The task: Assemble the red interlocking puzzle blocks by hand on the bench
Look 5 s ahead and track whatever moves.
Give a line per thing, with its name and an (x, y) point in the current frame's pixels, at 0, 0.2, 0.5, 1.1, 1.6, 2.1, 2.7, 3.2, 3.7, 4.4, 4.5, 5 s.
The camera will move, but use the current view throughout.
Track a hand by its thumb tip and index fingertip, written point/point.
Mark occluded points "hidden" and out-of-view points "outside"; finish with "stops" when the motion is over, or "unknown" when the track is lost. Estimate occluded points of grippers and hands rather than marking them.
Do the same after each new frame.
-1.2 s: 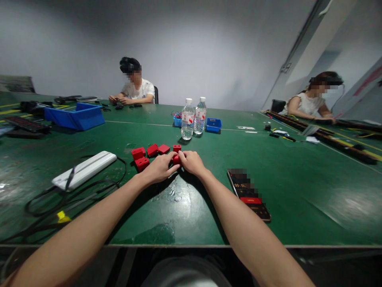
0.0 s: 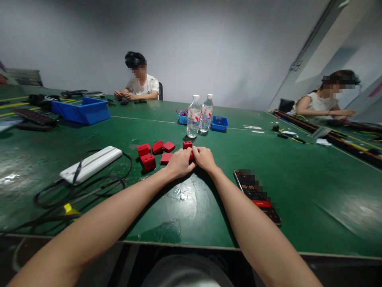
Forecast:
left hand: (194, 162)/(193, 157) (189, 161)/(189, 156) (188, 162)/(189, 157) (192, 157)/(191, 152) (187, 149)/(183, 146) (185, 149)/(185, 152) (183, 149)/(184, 152) (183, 149)/(185, 151) (183, 149)/(185, 150) (182, 149)/(184, 151) stops
right hand: (192, 148)/(191, 155) (190, 147)/(189, 155) (190, 148)/(189, 155) (191, 143)/(188, 153) (189, 149)/(188, 151) (188, 147)/(186, 152) stops

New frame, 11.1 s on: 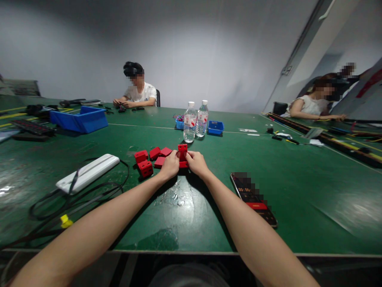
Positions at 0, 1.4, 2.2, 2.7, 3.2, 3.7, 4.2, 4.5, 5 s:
red notched puzzle block assembly: (183, 156) (183, 156) (180, 165) (180, 165) (180, 166) (180, 166) (183, 162) (180, 156) (184, 157)
flat red puzzle piece: (155, 153) (155, 153) hidden hidden (172, 147) (186, 147) (190, 144) (192, 146) (198, 144)
flat red puzzle piece: (160, 162) hidden hidden (168, 169) (155, 167) stops
left hand: (178, 155)/(180, 157) (174, 158)/(166, 150) (174, 157)/(164, 155) (169, 156)/(165, 153) (177, 145)/(170, 140) (179, 144)/(179, 143) (190, 169)/(186, 150) (181, 162)/(178, 148) (180, 152)/(179, 152)
right hand: (186, 154)/(181, 158) (184, 154)/(184, 157) (181, 160)/(185, 167) (184, 155)/(186, 163) (180, 149)/(180, 149) (183, 148)/(183, 145) (187, 145)/(188, 143) (188, 145)/(191, 149) (191, 141)/(194, 145)

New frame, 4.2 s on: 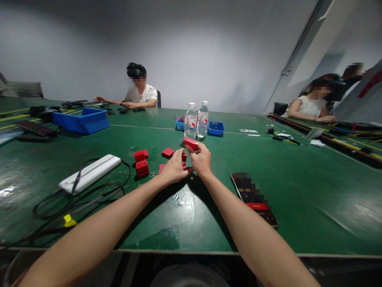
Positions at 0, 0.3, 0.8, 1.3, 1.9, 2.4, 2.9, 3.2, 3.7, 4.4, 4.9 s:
red notched puzzle block assembly: (183, 162) (180, 156) (184, 158) (184, 157) (183, 154) (181, 156) stops
flat red puzzle piece: (191, 144) (193, 146) (199, 144) (198, 143) (200, 143) (195, 144) (193, 143) (194, 143) (194, 143) (192, 148) (195, 149)
left hand: (191, 169)/(186, 151) (182, 162)/(179, 148) (180, 152)/(179, 152) (182, 152)/(187, 150) (178, 147)/(185, 150) (184, 149)/(185, 151) (180, 151)/(179, 153) stops
right hand: (188, 145)/(188, 144) (188, 145)/(191, 150) (192, 142)/(194, 145) (195, 139)/(193, 145) (193, 141)/(197, 145) (199, 138)/(195, 139) (194, 142)/(196, 141) (191, 144)/(197, 139) (190, 145)/(193, 143) (194, 144)/(195, 145) (196, 145)/(195, 146)

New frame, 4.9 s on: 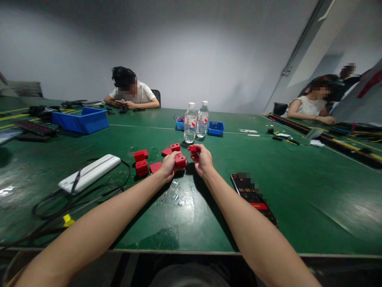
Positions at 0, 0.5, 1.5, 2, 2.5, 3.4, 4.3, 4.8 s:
flat red puzzle piece: (195, 149) (190, 148) (190, 150) (191, 148) (188, 148) (186, 149) stops
left hand: (180, 152)/(182, 154) (180, 153)/(181, 153) (176, 149)/(181, 150) (174, 148)/(180, 151) (173, 147)/(176, 148) (173, 148)/(175, 149) (169, 146)/(176, 148) (177, 143)/(180, 148)
right hand: (196, 145)/(195, 146) (186, 149)/(188, 141) (184, 151)/(189, 149) (188, 142)/(187, 145) (184, 150)/(187, 144) (187, 155)/(183, 148) (190, 143)/(191, 146) (187, 143)/(188, 146)

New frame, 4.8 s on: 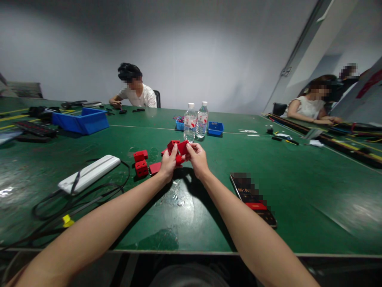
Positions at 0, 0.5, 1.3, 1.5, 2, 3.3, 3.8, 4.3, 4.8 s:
red notched puzzle block assembly: (175, 154) (177, 156) (178, 156) (178, 156) (180, 160) stops
left hand: (176, 144)/(180, 148) (175, 145)/(181, 153) (179, 149)/(182, 151) (179, 150)/(183, 152) (179, 149)/(187, 153) (180, 149)/(185, 152) stops
right hand: (187, 144)/(188, 146) (192, 143)/(189, 145) (182, 148)/(192, 141) (181, 148)/(189, 143) (181, 148)/(185, 141) (180, 153)/(180, 140) (179, 154)/(181, 142) (178, 152)/(180, 143) (178, 153)/(177, 141)

